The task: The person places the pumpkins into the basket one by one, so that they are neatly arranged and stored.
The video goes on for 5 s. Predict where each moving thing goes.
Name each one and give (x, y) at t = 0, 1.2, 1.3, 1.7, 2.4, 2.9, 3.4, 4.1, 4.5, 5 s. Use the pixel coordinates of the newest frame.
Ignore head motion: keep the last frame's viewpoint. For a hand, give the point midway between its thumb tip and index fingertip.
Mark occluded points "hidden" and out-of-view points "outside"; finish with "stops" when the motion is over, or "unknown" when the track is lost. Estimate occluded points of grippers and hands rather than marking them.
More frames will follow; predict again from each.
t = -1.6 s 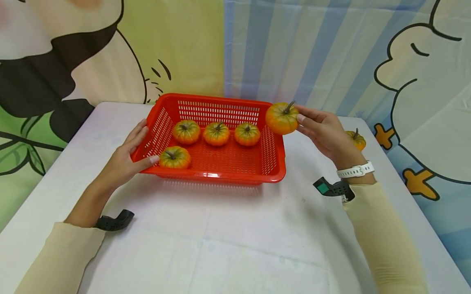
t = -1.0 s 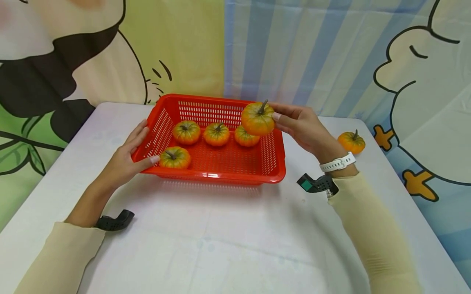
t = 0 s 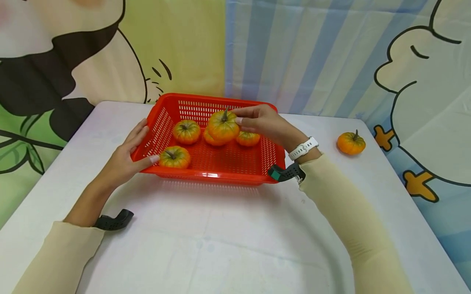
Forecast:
small orange pumpkin: (224, 127) (209, 149) (209, 152) (208, 160) stops
right hand: (231, 116) (211, 138) (209, 140) (206, 150) (213, 155) (210, 147) (208, 138) (227, 122) (236, 122) (246, 124)

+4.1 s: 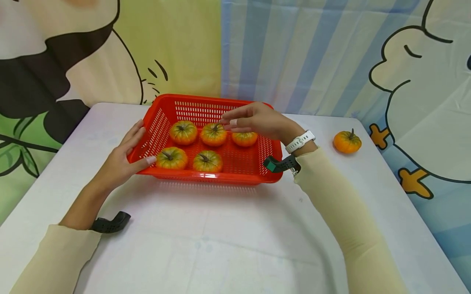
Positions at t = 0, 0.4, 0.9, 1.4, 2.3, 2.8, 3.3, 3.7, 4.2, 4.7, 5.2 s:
right hand: (224, 122) (232, 122) (243, 124) (262, 122) (300, 125) (321, 127) (355, 120) (366, 126) (359, 136) (353, 139) (352, 138)

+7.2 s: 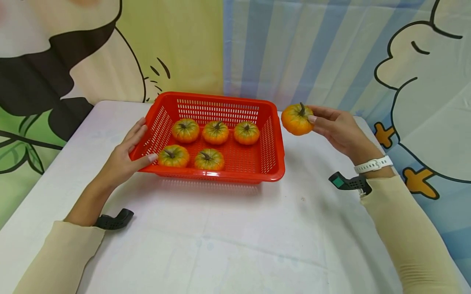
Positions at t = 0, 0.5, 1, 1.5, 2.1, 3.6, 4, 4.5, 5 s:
small orange pumpkin: (298, 119) (280, 122) (263, 124) (245, 133) (239, 142) (239, 162) stops
right hand: (305, 112) (286, 113) (267, 115) (248, 123) (238, 130) (231, 156) (232, 151) (233, 144) (249, 125)

